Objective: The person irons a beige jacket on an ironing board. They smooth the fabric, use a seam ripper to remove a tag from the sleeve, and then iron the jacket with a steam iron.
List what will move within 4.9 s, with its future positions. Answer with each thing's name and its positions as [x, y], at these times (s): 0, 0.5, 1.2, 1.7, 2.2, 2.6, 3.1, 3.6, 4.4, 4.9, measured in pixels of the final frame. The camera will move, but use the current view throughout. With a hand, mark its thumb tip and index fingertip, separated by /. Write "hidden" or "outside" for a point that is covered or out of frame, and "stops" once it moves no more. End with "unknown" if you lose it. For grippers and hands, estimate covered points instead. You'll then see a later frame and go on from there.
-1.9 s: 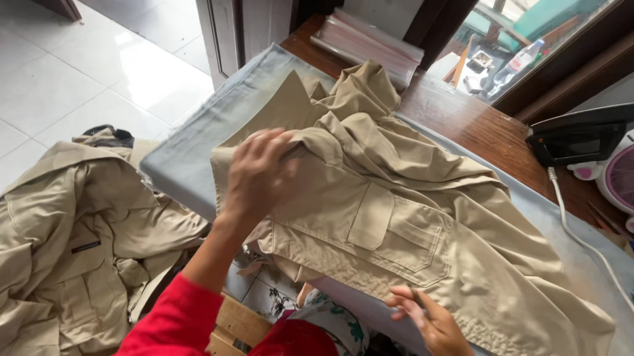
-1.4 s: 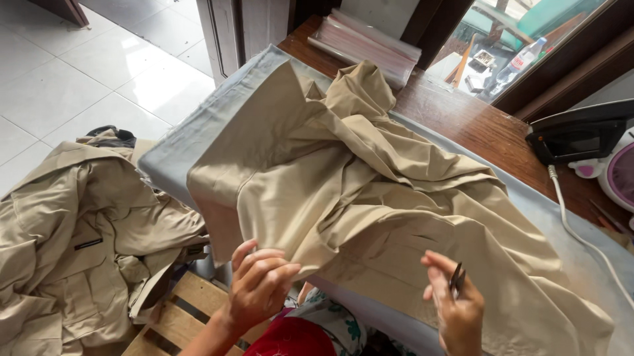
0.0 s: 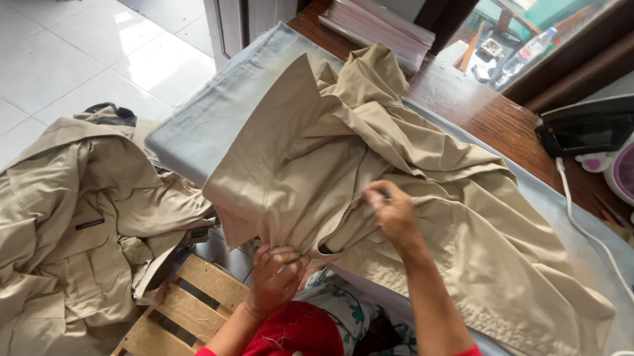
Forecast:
beige jacket: [391, 188] [393, 187] [395, 193] [396, 192] [444, 119] [395, 184] [395, 178] [383, 186] [383, 228] [379, 228]
small black thread snips: [384, 199] [377, 239] [437, 297] [567, 247] outside [606, 340] [609, 314] [594, 299] outside outside
left hand: [305, 266]/[307, 269] [305, 268]/[309, 264] [308, 276]/[311, 260] [320, 152]/[320, 143] [234, 66]/[244, 51] [279, 135]/[279, 115] [334, 143]/[331, 143] [337, 113]/[320, 102] [243, 199]/[227, 198] [307, 115]/[298, 127]
right hand: [369, 198]/[363, 201] [353, 248]/[349, 249] [422, 295]/[406, 285] [550, 254]/[545, 252] [630, 304]/outside [574, 331]/[569, 322] [594, 312]/[591, 320] [577, 296]/[564, 293] outside [540, 244]/[535, 269]

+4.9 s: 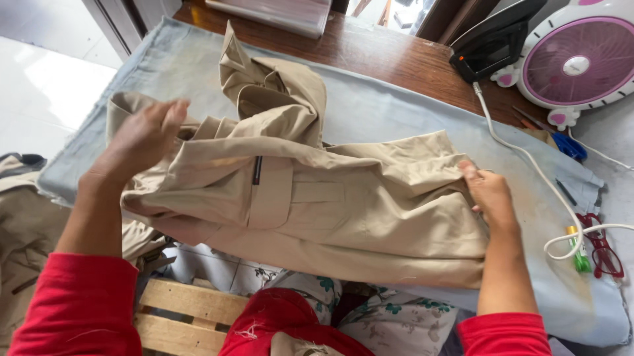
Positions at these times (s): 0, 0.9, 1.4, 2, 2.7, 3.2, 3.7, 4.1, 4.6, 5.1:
small black thread snips: [545, 251] [553, 208] [427, 200] [524, 195] [301, 94] [440, 216] [441, 152] [476, 198] [524, 264] [481, 309]
left hand: [186, 108]/[192, 123] [91, 118]/[85, 116] [269, 196]/[252, 157] [302, 202]/[278, 151] [306, 199]/[286, 156] [301, 202]/[285, 166] [322, 202]/[309, 162] [343, 159]/[340, 161] [358, 186]/[332, 138] [277, 107]/[280, 89]
right hand: [462, 169]/[466, 193] [526, 211]/[552, 204] [428, 212]/[432, 191] [524, 187]/[524, 190] [303, 106]/[303, 95] [429, 203]/[416, 224] [433, 159]/[431, 142] [549, 173]/[547, 172] [496, 264]/[496, 266] [455, 295]/[444, 297]

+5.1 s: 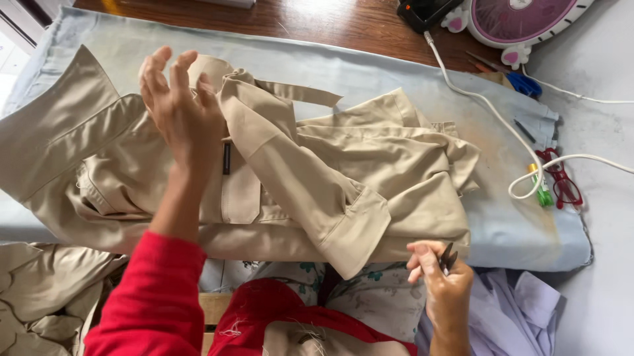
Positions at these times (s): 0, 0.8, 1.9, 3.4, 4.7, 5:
beige jacket: [248, 173] [256, 172] [253, 176] [262, 168] stops
small black thread snips: [447, 259] [351, 218] [356, 221] hidden [500, 226] [477, 272]
left hand: [198, 85]/[194, 64] [335, 263]/[322, 204] [333, 262]/[320, 212] [248, 210]/[238, 195] [329, 213]/[321, 175] [337, 205]/[331, 181]
right hand: [421, 251]/[411, 255] [359, 231]/[355, 218] [361, 237]/[359, 222] [489, 193]/[483, 195] [481, 231]/[483, 227] [461, 276]/[453, 279]

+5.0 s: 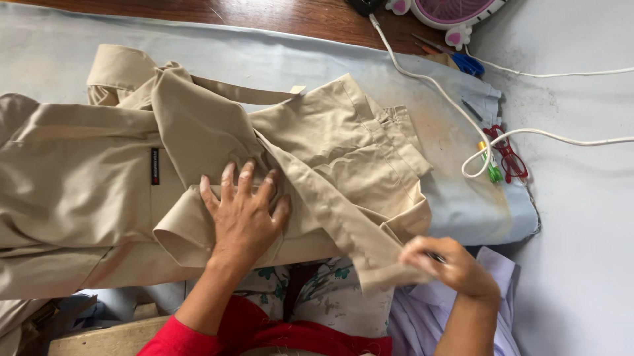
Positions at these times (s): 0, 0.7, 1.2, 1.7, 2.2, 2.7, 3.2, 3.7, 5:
small black thread snips: [434, 257] [408, 186] [439, 173] [440, 197] [424, 188] [404, 190] [411, 187] [422, 195] [491, 187]
left hand: [286, 205]/[277, 179] [285, 207]/[278, 176] [409, 194]/[415, 180] [400, 185]/[398, 184] [399, 176]/[394, 179] [400, 178]/[395, 179] [396, 170]/[391, 174] [351, 229]/[349, 220] [262, 278]/[250, 288]
right hand: [419, 263]/[413, 267] [398, 192]/[398, 186] [417, 178]/[413, 183] [455, 184]/[424, 182] [422, 200]/[426, 184] [407, 205]/[409, 188] [411, 200]/[412, 184] [411, 197]/[424, 186] [472, 190]/[488, 165]

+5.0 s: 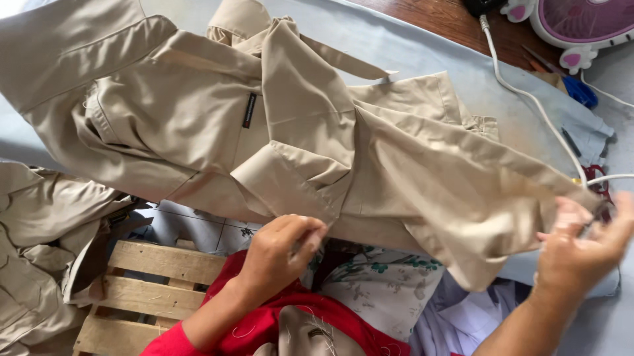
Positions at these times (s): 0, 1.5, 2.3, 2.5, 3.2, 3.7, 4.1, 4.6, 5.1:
beige jacket: [282, 133] [267, 145] [263, 146] [266, 144] [261, 146] [269, 144] [307, 136] [278, 146] [272, 147]
small black thread snips: [592, 222] [335, 244] [346, 243] [344, 242] [348, 266] [399, 233] [559, 177] [448, 164] [437, 159]
left hand: [324, 239]/[311, 244] [293, 215]/[293, 219] [315, 239]/[324, 235] [319, 245]/[327, 238] [304, 232]/[334, 237] [347, 298]/[360, 253] [197, 178]/[201, 162] [308, 186]/[302, 162] [247, 297]/[243, 317]
right hand: [565, 219]/[596, 198] [329, 250]/[330, 244] [342, 256]/[345, 239] [342, 254]/[344, 238] [329, 269]/[334, 267] [384, 239]/[392, 231] [532, 184]/[540, 188] [431, 165]/[428, 162] [424, 160]/[420, 162]

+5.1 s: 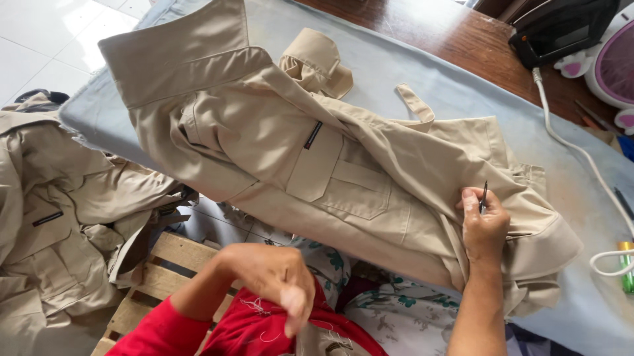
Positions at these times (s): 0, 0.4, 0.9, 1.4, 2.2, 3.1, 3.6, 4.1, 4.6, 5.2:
small black thread snips: [483, 199] [485, 199] [487, 200] [485, 201] [483, 201] [363, 132] [331, 200] [316, 164] [325, 237] [312, 138]
left hand: [308, 301]/[294, 321] [341, 203]/[320, 166] [274, 184]/[272, 188] [274, 199]/[263, 205] [334, 200]/[314, 158] [304, 163]/[307, 160] [293, 159]/[296, 164] [294, 158]/[298, 154] [285, 154]/[296, 158] [290, 155]/[299, 145]
right hand: [470, 197]/[465, 199] [471, 199]/[467, 200] [473, 200]/[469, 201] [472, 201]/[468, 200] [471, 200]/[467, 201] [352, 132]/[356, 130] [315, 204]/[312, 193] [310, 172]/[312, 168] [302, 259]/[312, 263] [302, 150]/[301, 149]

